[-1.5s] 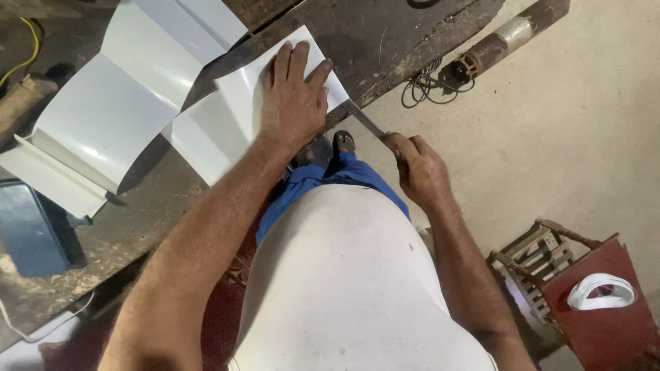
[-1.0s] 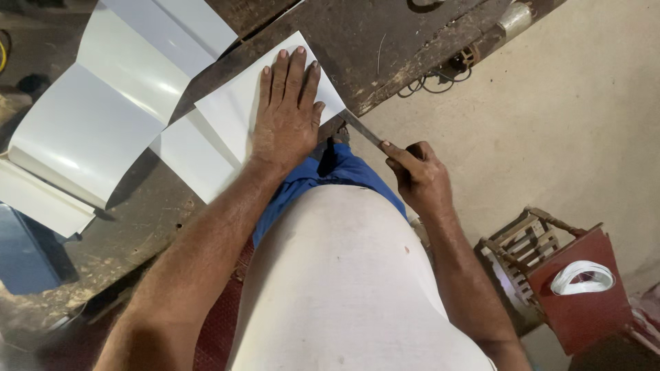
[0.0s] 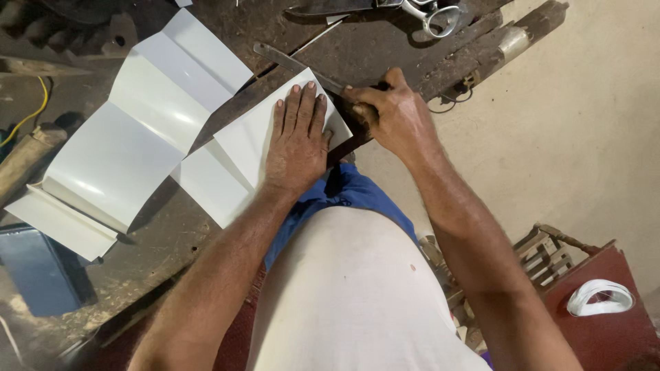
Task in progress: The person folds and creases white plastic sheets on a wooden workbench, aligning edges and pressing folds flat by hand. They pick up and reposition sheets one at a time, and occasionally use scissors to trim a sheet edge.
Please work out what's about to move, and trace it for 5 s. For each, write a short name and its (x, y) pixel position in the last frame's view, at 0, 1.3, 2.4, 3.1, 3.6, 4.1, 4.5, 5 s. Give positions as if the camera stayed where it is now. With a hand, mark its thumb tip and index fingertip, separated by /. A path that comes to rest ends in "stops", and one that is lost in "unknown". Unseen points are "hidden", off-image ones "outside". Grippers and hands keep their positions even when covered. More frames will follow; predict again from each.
long knife with black handle: (322, 79) (311, 22) stops
small white plastic sheet: (280, 129) (348, 7) (332, 63) (314, 113) (267, 133) (234, 91) stops
curled white plastic sheet: (214, 182) (258, 125) hidden hidden hidden (35, 113) stops
left hand: (329, 132)/(320, 97) (292, 192)/(224, 159) (198, 88)/(93, 66) (278, 124)/(269, 80) (293, 145)/(292, 108) (264, 100)/(232, 67) (270, 99)/(235, 68) (275, 101)/(238, 68)
right hand: (357, 103)/(351, 85) (387, 13)/(387, 5) (372, 95)/(366, 81) (348, 104)/(350, 67) (311, 107)/(304, 93) (264, 77)/(256, 25) (252, 59)/(227, 13) (244, 57)/(234, 34)

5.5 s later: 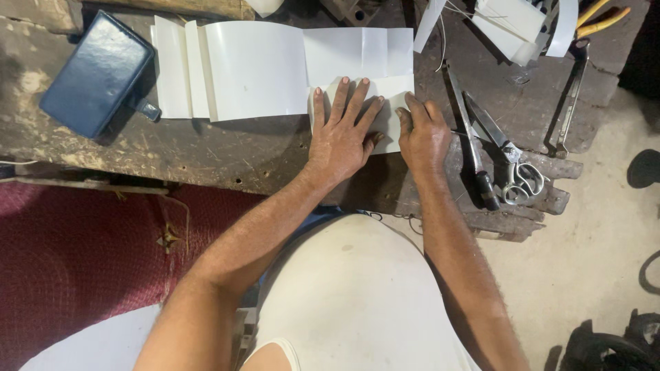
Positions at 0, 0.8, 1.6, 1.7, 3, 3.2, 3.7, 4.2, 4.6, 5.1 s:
small white plastic sheet: (362, 116) (367, 116) (361, 119) (359, 121) (361, 119) (364, 121) (379, 102) (376, 86) (355, 102) (370, 161)
left hand: (378, 140)/(379, 101) (381, 145)/(383, 100) (376, 150)/(382, 109) (374, 151)/(381, 110) (378, 146)/(382, 110) (378, 142)/(382, 106) (374, 115)/(389, 78) (375, 90)/(387, 64) (356, 129)/(358, 89) (363, 182)/(369, 154)
right hand: (396, 105)/(406, 87) (402, 107)/(411, 91) (396, 118)/(409, 97) (393, 119)/(408, 98) (408, 128)/(424, 105) (410, 126)/(427, 106) (424, 104)/(433, 84) (403, 84)/(431, 40) (380, 105)/(390, 86) (404, 173)/(434, 138)

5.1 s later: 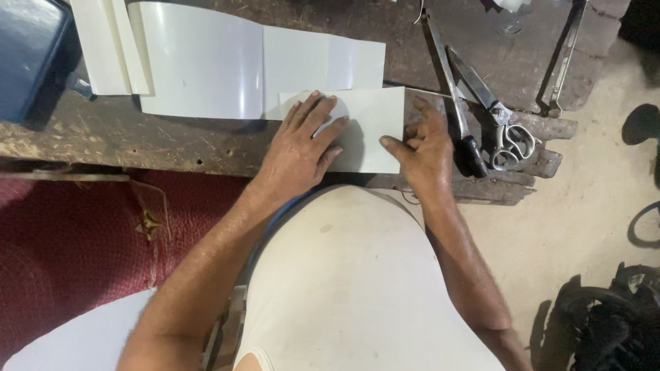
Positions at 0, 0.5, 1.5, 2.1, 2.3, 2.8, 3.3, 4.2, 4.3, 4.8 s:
small white plastic sheet: (345, 130) (335, 148) (323, 134) stops
left hand: (339, 152)/(343, 121) (289, 167)/(324, 156) (329, 170)/(323, 126) (304, 165)/(294, 140) (311, 167)/(301, 138) (311, 167)/(302, 134) (310, 165)/(300, 133) (309, 168)/(299, 136) (309, 168)/(298, 136) (314, 169)/(293, 129)
right hand: (383, 141)/(415, 100) (401, 162)/(393, 138) (331, 165)/(329, 127) (328, 168)/(323, 140) (327, 166)/(323, 139) (329, 162)/(328, 136) (325, 160)/(326, 137) (325, 163)/(325, 139) (324, 163)/(324, 138) (323, 162)/(326, 126)

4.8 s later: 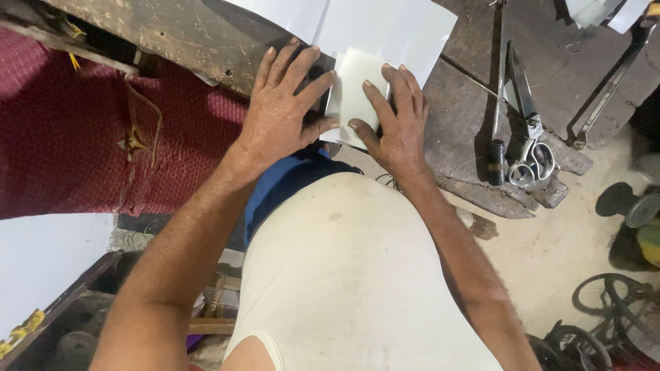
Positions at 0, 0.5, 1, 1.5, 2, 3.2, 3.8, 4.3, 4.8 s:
small white plastic sheet: (359, 99) (387, 112) (401, 58) (382, 39) (385, 45) (379, 46) (376, 46) (376, 40) (378, 40)
left hand: (337, 128)/(330, 77) (364, 130)/(381, 97) (352, 40)/(370, 3) (334, 30)/outside (332, 53)/outside (323, 61)/(356, 29) (324, 51)/(369, 51) (332, 44)/(380, 69) (335, 40)/(387, 74)
right hand: (347, 125)/(364, 87) (398, 123)/(412, 87) (432, 73)/(457, 49) (412, 51)/(422, 28) (412, 67)/(429, 41) (409, 78)/(432, 44) (406, 78)/(431, 44) (400, 83)/(420, 56) (407, 92)/(431, 63)

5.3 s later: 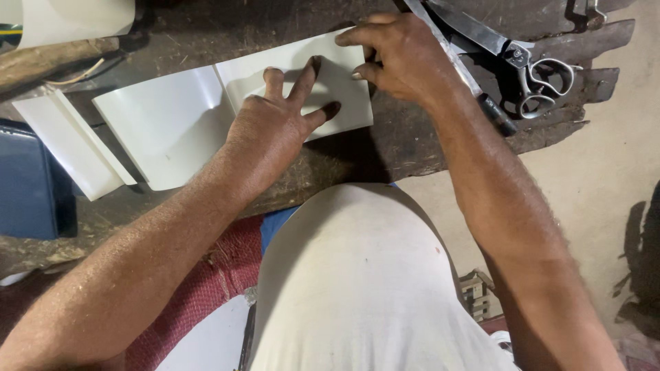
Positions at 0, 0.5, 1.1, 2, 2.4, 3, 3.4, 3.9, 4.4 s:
small white plastic sheet: (297, 88) (294, 85) (297, 84) (307, 80) (310, 92) (321, 92) (341, 129) (363, 167) (371, 158)
left hand: (263, 124)/(331, 110) (259, 117)/(328, 108) (267, 116)/(327, 106) (297, 144)/(309, 96) (285, 121)/(294, 97) (257, 120)/(215, 72) (302, 124)/(302, 103) (336, 145)/(343, 153) (342, 143)/(343, 130)
right hand: (353, 75)/(341, 39) (341, 61)/outside (341, 58)/(361, 32) (358, 58)/(371, 46) (382, 95)/(361, 75) (380, 134)/(380, 121) (367, 162)/(367, 153) (366, 148)/(375, 134) (389, 171)/(387, 160)

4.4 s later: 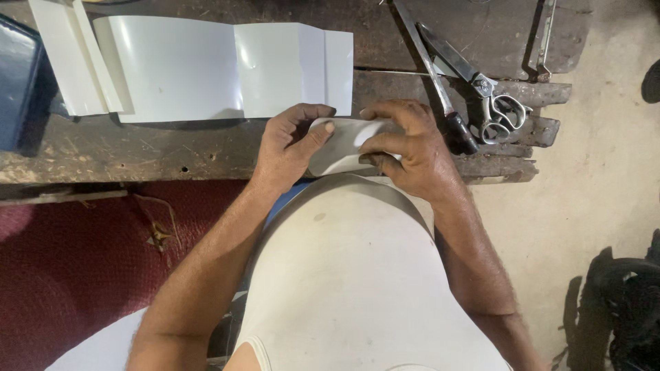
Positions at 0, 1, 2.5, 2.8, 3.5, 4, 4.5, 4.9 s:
small white plastic sheet: (351, 146) (357, 147) (374, 139) (370, 140) (365, 139) stops
left hand: (327, 127)/(330, 119) (321, 178)/(301, 124) (352, 183)/(375, 145) (356, 175)/(376, 146) (345, 187)/(371, 147) (353, 193)/(369, 148) (357, 191)/(364, 147) (361, 188)/(366, 145)
right hand: (364, 161)/(365, 148) (409, 168)/(410, 155) (406, 154)/(419, 143) (390, 167)/(391, 151) (388, 165)/(388, 149) (412, 161)/(415, 152) (399, 174)/(412, 154) (396, 173)/(405, 152)

